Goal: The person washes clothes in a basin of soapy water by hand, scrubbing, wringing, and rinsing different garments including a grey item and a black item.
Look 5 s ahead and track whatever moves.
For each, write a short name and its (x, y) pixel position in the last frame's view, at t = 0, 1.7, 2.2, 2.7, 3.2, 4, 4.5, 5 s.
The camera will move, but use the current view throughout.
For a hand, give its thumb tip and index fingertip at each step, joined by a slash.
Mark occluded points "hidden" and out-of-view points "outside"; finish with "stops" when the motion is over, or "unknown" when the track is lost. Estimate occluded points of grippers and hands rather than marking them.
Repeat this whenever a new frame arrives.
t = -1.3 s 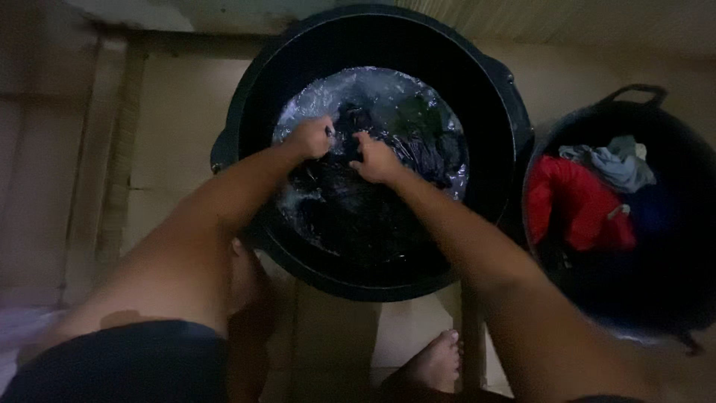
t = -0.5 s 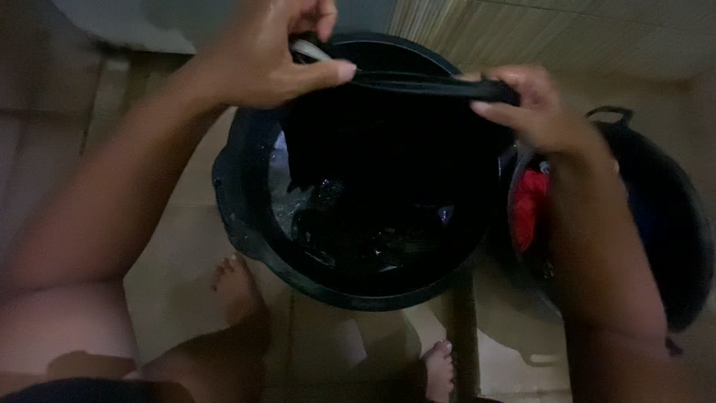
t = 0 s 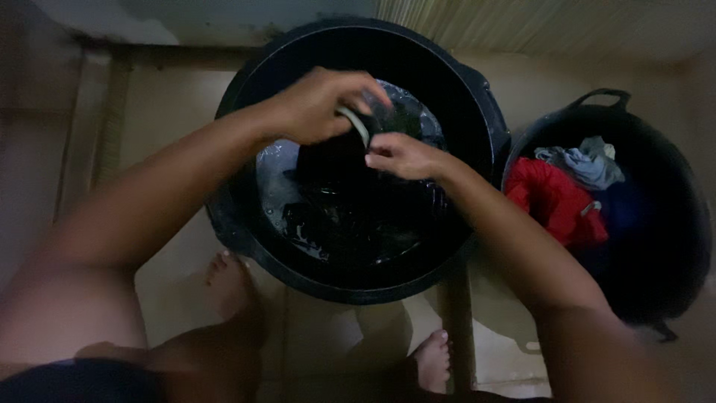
black garment: (352, 168) (398, 85) (354, 151) (353, 205) (341, 194) (351, 192) (337, 167) (346, 189)
left hand: (350, 124)/(385, 99) (291, 59)/(323, 30) (342, 164)/(345, 142) (331, 166)/(329, 158) (310, 210)/(304, 208) (336, 176)/(339, 145) (375, 167)/(370, 178) (349, 129)/(349, 149)
right hand: (371, 169)/(364, 158) (531, 54)/(544, 43) (368, 163)/(368, 140) (375, 163)/(381, 155) (370, 191)/(371, 191) (397, 134)/(390, 123) (383, 145)/(369, 142) (371, 143)/(357, 146)

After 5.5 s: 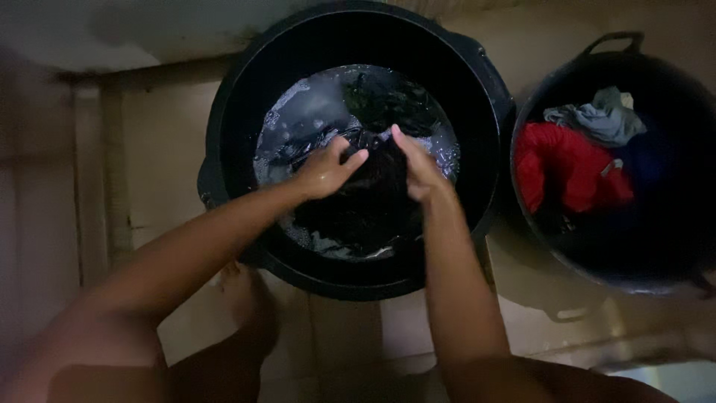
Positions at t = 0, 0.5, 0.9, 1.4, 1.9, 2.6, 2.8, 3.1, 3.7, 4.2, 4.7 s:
black garment: (369, 179) (348, 151) (360, 159) (354, 157) (354, 152) (368, 165) (345, 167) (349, 171) (342, 176) (347, 141) (357, 146)
left hand: (357, 151)/(342, 150) (361, 178)/(358, 169) (347, 150)/(353, 144) (355, 137)/(348, 146) (334, 161)/(335, 156) (378, 162)/(369, 149) (349, 123)/(344, 137) (349, 121)/(347, 138) (345, 141)/(331, 150) (295, 128)/(307, 113) (349, 182)/(357, 158)
right hand: (391, 131)/(376, 141) (366, 177)/(381, 157) (366, 168)/(380, 152) (360, 154)/(359, 148) (362, 184)/(374, 171) (374, 150)/(362, 145) (371, 148)/(358, 153) (373, 144)/(361, 151) (360, 168)/(366, 172) (407, 153)/(397, 107) (368, 196)/(379, 172)

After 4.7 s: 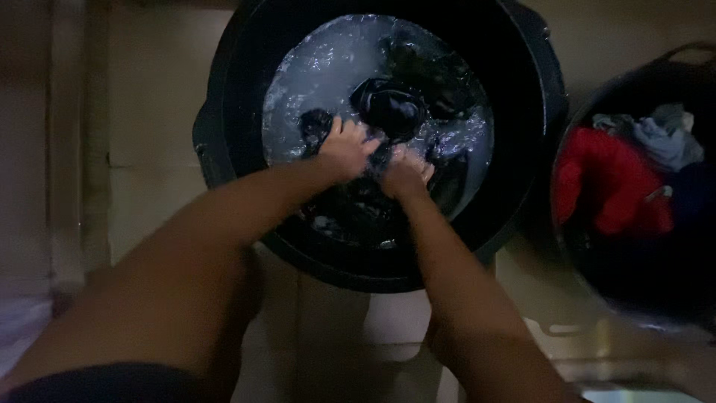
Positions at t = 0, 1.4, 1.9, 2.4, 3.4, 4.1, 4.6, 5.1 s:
black garment: (380, 123) (398, 148) (359, 159) (379, 107) (365, 122) (379, 119) (367, 152) (404, 141)
left hand: (367, 162)/(379, 138) (396, 124)/(391, 125) (378, 90)/(364, 95) (360, 142)/(350, 135) (403, 126)/(386, 130) (423, 125)/(411, 133) (408, 94)/(399, 114) (371, 125)/(361, 94)
right hand: (382, 179)/(397, 155) (400, 137)/(381, 135) (392, 132)/(398, 142) (378, 164)/(399, 150) (402, 127)/(384, 124) (435, 97)/(411, 100) (404, 120)/(389, 119) (424, 145)/(451, 127)

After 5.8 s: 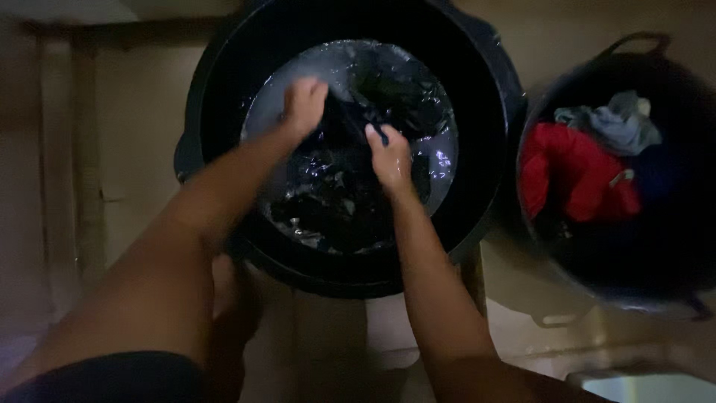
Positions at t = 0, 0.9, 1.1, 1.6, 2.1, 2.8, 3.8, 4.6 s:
black garment: (347, 129) (334, 131) (348, 145) (334, 128) (355, 164) (344, 175) (329, 131) (407, 98)
left hand: (326, 87)/(326, 99) (367, 122)/(365, 138) (361, 103)/(358, 126) (367, 111)/(365, 133) (332, 190)/(311, 196) (317, 198)/(304, 191) (284, 86)/(284, 68) (373, 140)/(373, 83)
right hand: (367, 132)/(369, 140) (376, 129)/(363, 131) (377, 133)/(361, 131) (398, 94)/(379, 98) (382, 151)/(396, 167) (367, 179)/(370, 157) (397, 133)/(409, 125) (418, 56)/(417, 21)

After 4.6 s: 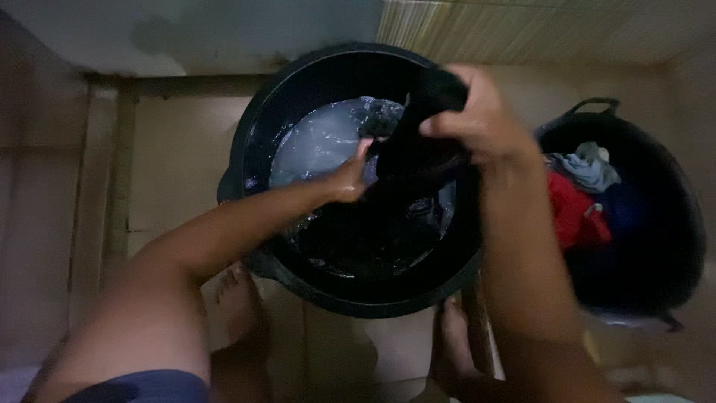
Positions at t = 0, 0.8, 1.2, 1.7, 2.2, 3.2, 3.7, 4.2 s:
black garment: (412, 151) (383, 185) (360, 176) (351, 204) (386, 162) (364, 219) (355, 185) (362, 199)
left hand: (379, 184)/(381, 137) (259, 169)/(264, 154) (331, 145)/(319, 128) (340, 191)/(340, 182) (301, 152)/(285, 150) (388, 154)/(382, 170) (363, 121)/(363, 145) (375, 138)/(371, 160)
right hand: (426, 122)/(425, 98) (503, 202)/(504, 183) (409, 155)/(415, 139) (374, 206)/(374, 185) (481, 145)/(487, 147) (375, 156)/(362, 155) (376, 147)/(363, 150) (378, 141)/(364, 143)

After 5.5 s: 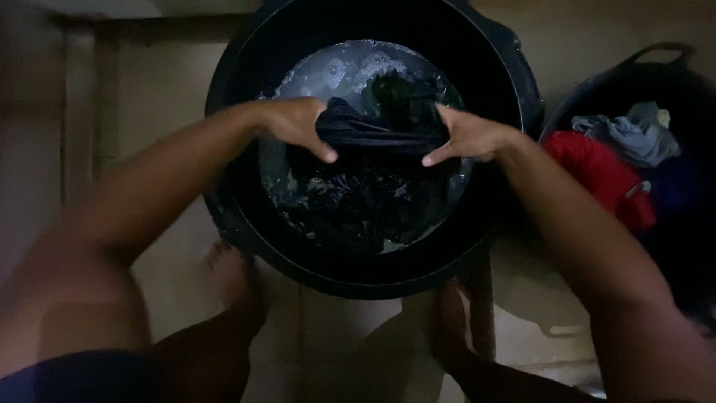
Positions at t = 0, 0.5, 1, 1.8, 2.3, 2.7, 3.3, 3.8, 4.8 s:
black garment: (378, 137) (373, 117) (365, 171) (385, 108) (364, 151) (358, 172) (350, 141) (358, 137) (353, 143)
left hand: (329, 152)/(319, 122) (347, 139)/(329, 125) (355, 159)/(356, 146) (280, 45)/(304, 32) (396, 163)/(384, 156) (383, 118)/(375, 129) (360, 99)/(353, 107) (386, 133)/(378, 136) (366, 80)/(362, 86)
right hand: (424, 156)/(425, 107) (389, 145)/(410, 101) (396, 171)/(399, 165) (479, 99)/(464, 68) (400, 112)/(369, 114) (386, 117)/(364, 113) (367, 105)/(353, 110) (378, 108)/(359, 109) (385, 91)/(359, 93)

